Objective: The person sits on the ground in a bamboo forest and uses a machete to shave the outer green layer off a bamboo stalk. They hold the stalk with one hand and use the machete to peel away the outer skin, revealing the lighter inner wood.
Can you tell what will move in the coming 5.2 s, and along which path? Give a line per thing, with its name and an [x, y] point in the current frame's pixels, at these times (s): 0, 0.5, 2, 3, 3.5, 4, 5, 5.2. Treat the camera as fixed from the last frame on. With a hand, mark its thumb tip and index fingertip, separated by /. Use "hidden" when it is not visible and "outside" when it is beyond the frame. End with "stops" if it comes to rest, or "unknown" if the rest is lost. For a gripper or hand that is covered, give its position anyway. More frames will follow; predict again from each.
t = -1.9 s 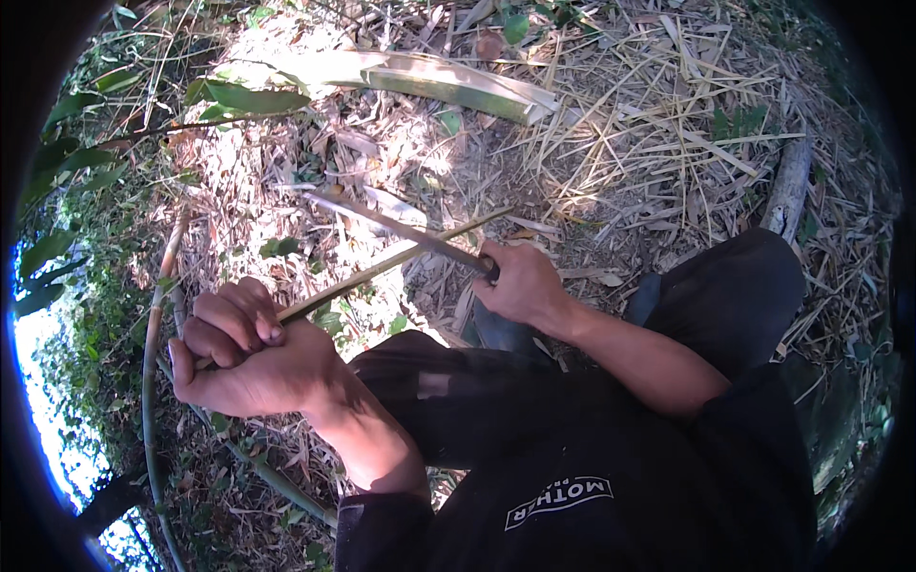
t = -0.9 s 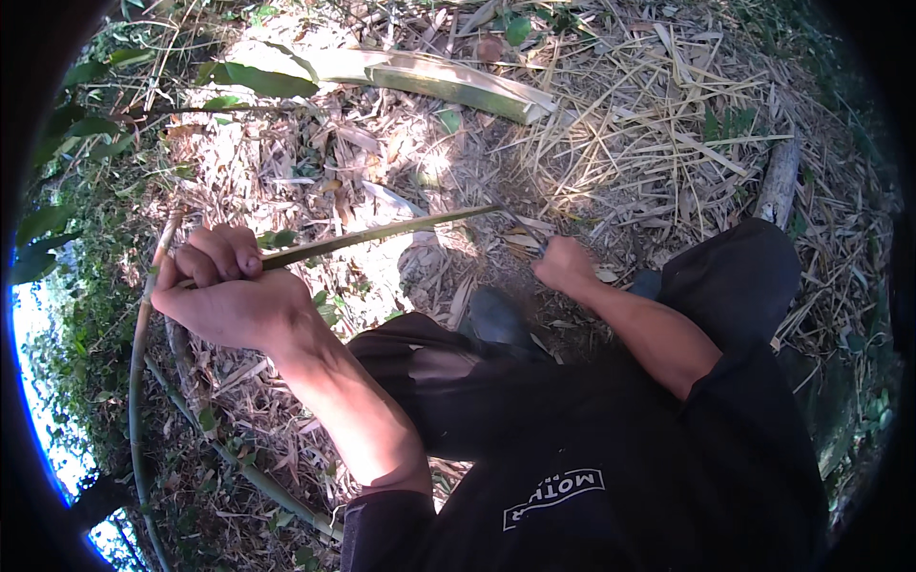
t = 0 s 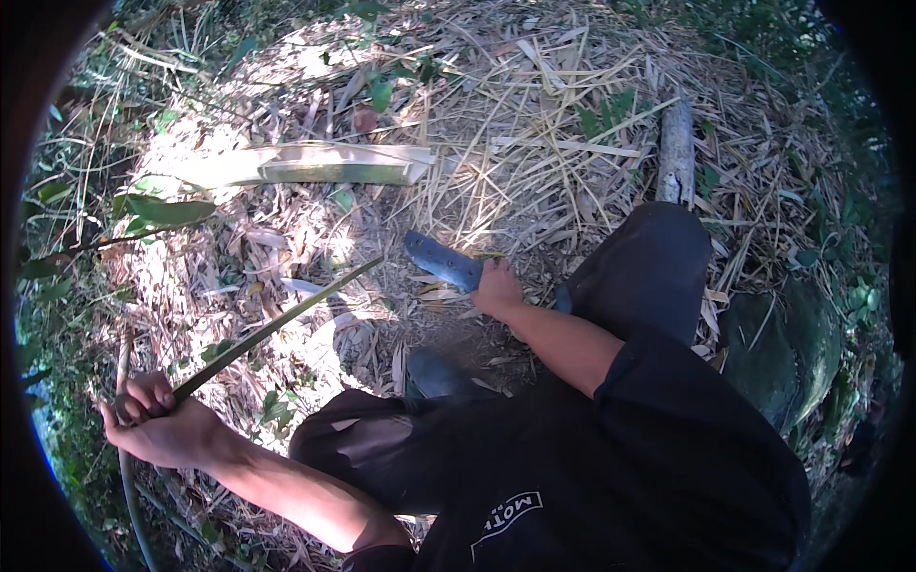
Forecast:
thin bamboo strip: [279, 322] [254, 339] [240, 328] [214, 351] [188, 374] [181, 394] [223, 355] [230, 345]
wide split bamboo section: [286, 166] [286, 166] [271, 168] [260, 176] [255, 178] [247, 176] [353, 242] [333, 258]
left hand: [102, 405]/[133, 420] [108, 402]/[142, 422] [116, 406]/[159, 425] [123, 398]/[164, 421] [124, 399]/[166, 424] [119, 393]/[164, 417] [116, 365]/[158, 393] [114, 365]/[160, 396]
right hand: [476, 293]/[493, 266] [480, 289]/[497, 261] [431, 177]/[447, 158] [392, 159]/[402, 142] [374, 167]/[393, 153] [362, 141]/[387, 130] [649, 209]/[657, 211] [635, 190]/[645, 178]

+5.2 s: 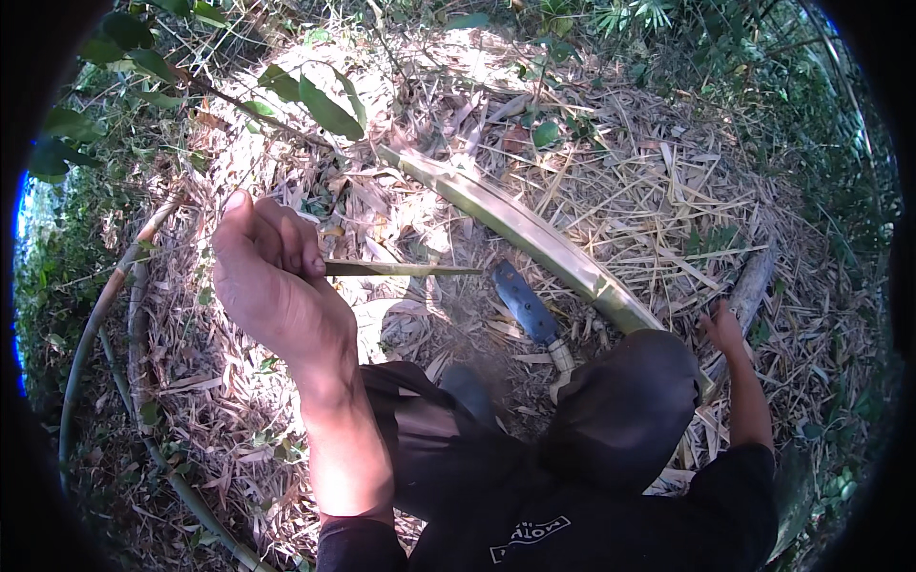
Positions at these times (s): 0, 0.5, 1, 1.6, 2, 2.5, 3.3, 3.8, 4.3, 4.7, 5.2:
thin bamboo strip: [389, 269] [360, 269] [302, 271] [302, 271] [314, 264] [322, 229] [491, 152] [520, 164] [508, 154] [502, 144] [411, 213]
wide split bamboo section: [558, 253] [497, 238] [485, 237] [512, 218] [537, 186] [637, 169] [672, 519] [571, 500] [595, 479] [683, 435] hidden
left hand: [222, 202]/[259, 270] [216, 193]/[253, 253] [203, 200]/[230, 220] [209, 185]/[234, 215] [217, 172]/[239, 205] [217, 166]/[238, 192] [483, 0]/[484, 23] outside/[533, 9] outside/[507, 7] outside [230, 84]/[203, 137]
right hand: [700, 314]/[712, 308] [536, 267]/[551, 246] [533, 269]/[547, 260] [561, 233]/[575, 232] [602, 213]/[614, 214] [719, 239]/[721, 248] outside [513, 543]/[504, 535] [541, 528]/[538, 535] [567, 482]/[573, 489] [680, 477]/[686, 480]

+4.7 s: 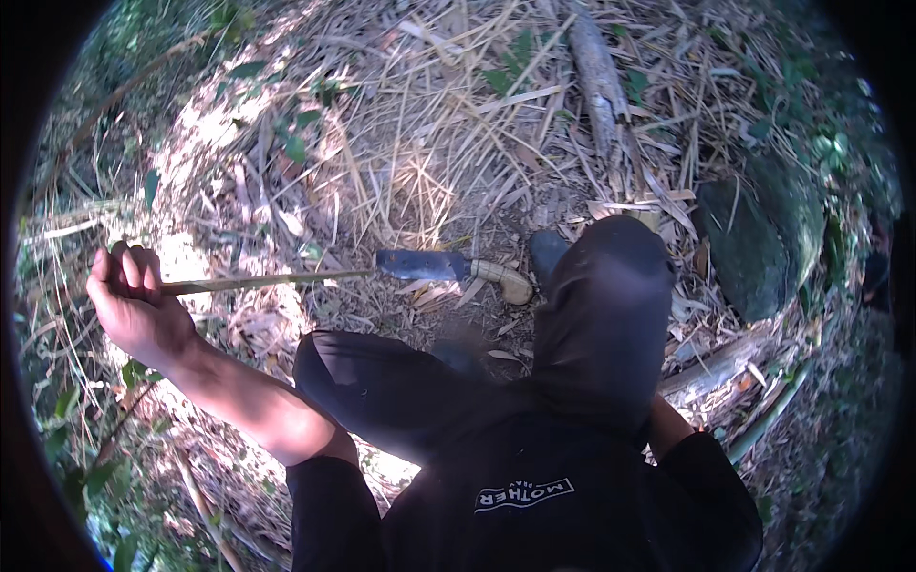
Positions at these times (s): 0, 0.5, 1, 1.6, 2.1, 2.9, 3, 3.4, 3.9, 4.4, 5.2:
thin bamboo strip: [255, 280] [280, 356] [343, 427] [358, 523] [395, 451] [398, 186] [396, 177] [388, 172] [389, 194] [437, 178] [392, 310]
wide split bamboo section: [646, 219] hidden hidden hidden hidden [547, 440] [548, 443] [548, 434] [521, 490] stops
left hand: [97, 256]/[114, 275] [152, 477]/[183, 504] outside outside outside [570, 447]/[573, 446] [570, 443]/[571, 443] [580, 440]/[586, 439] [608, 427]/[619, 405] [593, 427]/[605, 421] [453, 564]/[444, 563]
right hand: [592, 335]/[602, 334] [674, 254]/[682, 250] [654, 183]/[660, 178] [618, 204]/[619, 195] [442, 360]/[406, 344] [388, 211]/[412, 209] [387, 201]/[409, 200] [384, 194]/[406, 190] [389, 214]/[410, 209] [409, 210]/[436, 213] [391, 353]/[419, 343]

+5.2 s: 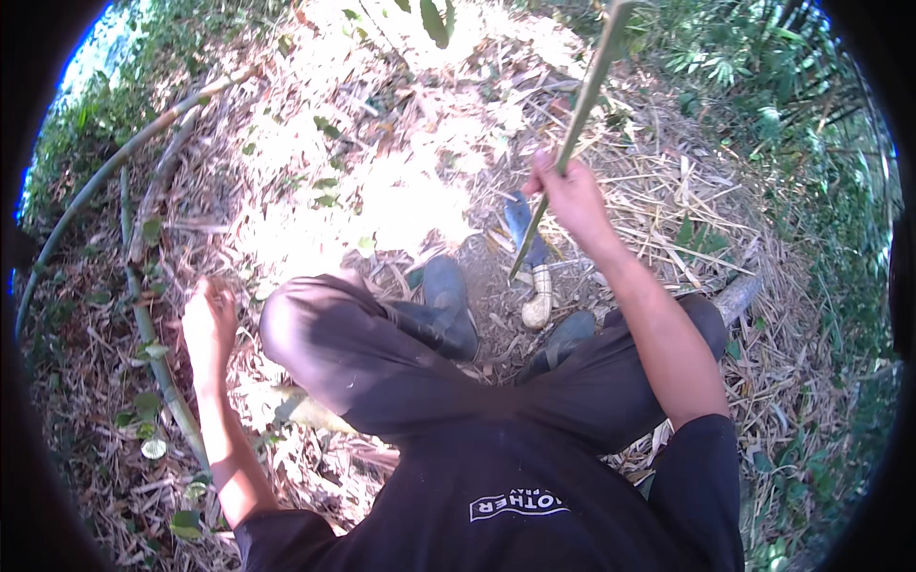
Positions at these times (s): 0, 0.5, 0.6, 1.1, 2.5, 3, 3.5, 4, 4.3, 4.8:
thin bamboo strip: [568, 146] [517, 177] [512, 185] [385, 146] [368, 140] [399, 129] [396, 132] [400, 136] [418, 161] [439, 152]
left hand: [239, 296]/[234, 292] [526, 147]/[518, 90] [509, 141]/[514, 104] [287, 78]/[304, 59] [176, 147]/[173, 152] outside outside outside outside [287, 98]/[294, 103]
right hand: [537, 150]/[531, 185] [489, 214]/[497, 221] [484, 222]/[494, 226] [498, 261]/[503, 242] [536, 228]/[547, 235] [547, 220]/[552, 236] [546, 219]/[550, 235] [544, 218]/[555, 239] [538, 227]/[555, 238] [544, 234]/[537, 247]

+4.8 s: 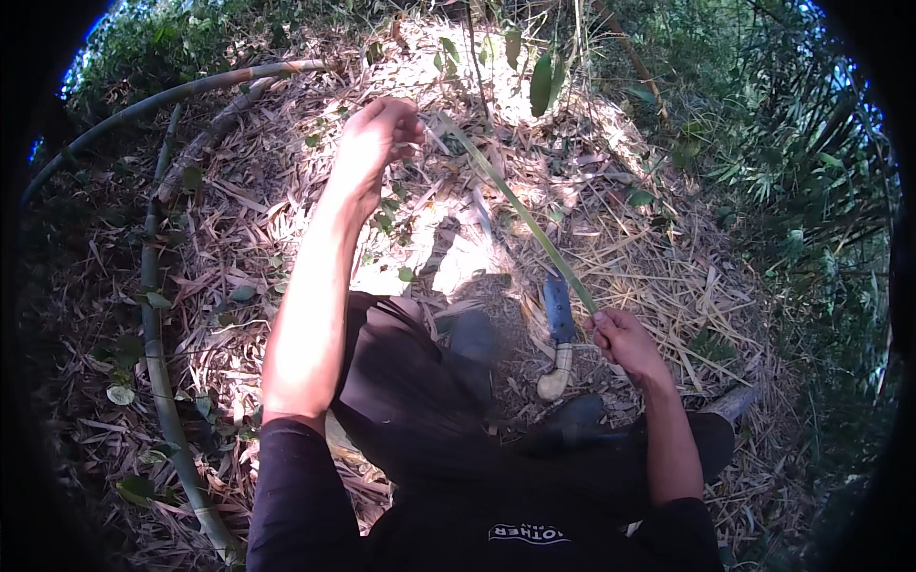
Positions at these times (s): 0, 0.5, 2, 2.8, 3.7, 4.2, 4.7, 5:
machete with wooden handle: [561, 329] [561, 329] [559, 333] [573, 322] [579, 315] [596, 232] [579, 262] [562, 280]
thin bamboo strip: [524, 214] [527, 261] [337, 335] [360, 476] [334, 307] [550, 234] [608, 226] [595, 239]
left hand: [417, 109]/[420, 116] [486, 183]/[486, 195] [336, 366]/[339, 370] [397, 493]/[405, 496] [328, 345]/[338, 348] [534, 256]/[540, 266] [561, 265]/[567, 275] [557, 289]/[550, 289]
right hand: [598, 318]/[587, 328] [591, 328]/[559, 332] [552, 356]/[574, 349] [560, 347]/[581, 342] [569, 326]/[572, 330] [628, 292]/[640, 289] [616, 301]/[631, 295] [607, 306]/[626, 299]

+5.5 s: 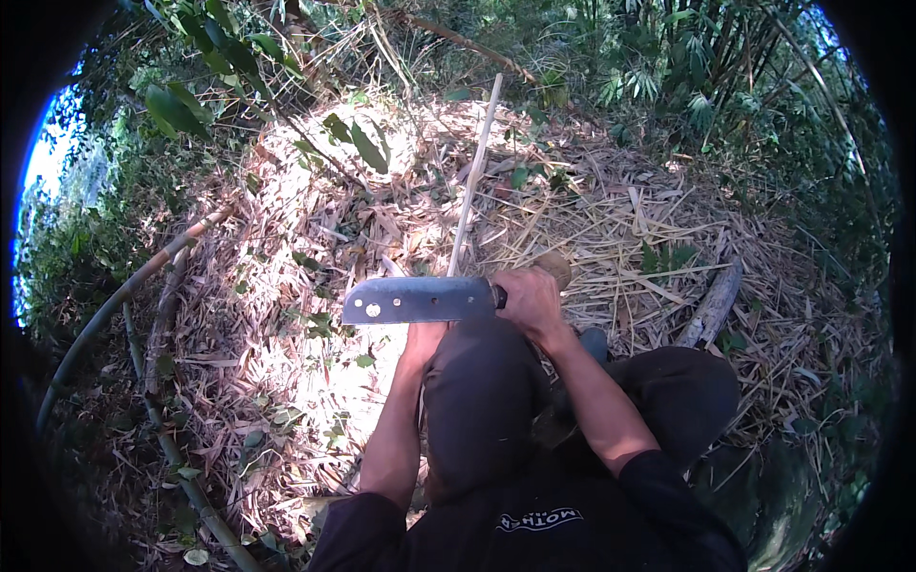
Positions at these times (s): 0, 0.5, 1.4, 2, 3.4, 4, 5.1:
machete with wooden handle: [458, 299] [434, 286] [446, 258] [454, 242] [543, 243] stops
thin bamboo strip: [455, 257] [446, 229] [480, 240] [499, 247] hidden hidden hidden
left hand: [456, 309]/[456, 303] [483, 280]/[483, 274] [584, 298]/[587, 278] [451, 349]/[452, 323] [459, 551]/[438, 519] [453, 552]/[438, 520] [456, 558]/[429, 515]
right hand: [491, 301]/[505, 289] [467, 302]/[471, 281] [461, 266]/[471, 265] [439, 278]/[451, 272] [510, 278]/[512, 282] [512, 274]/[513, 281] [519, 271]/[522, 281]

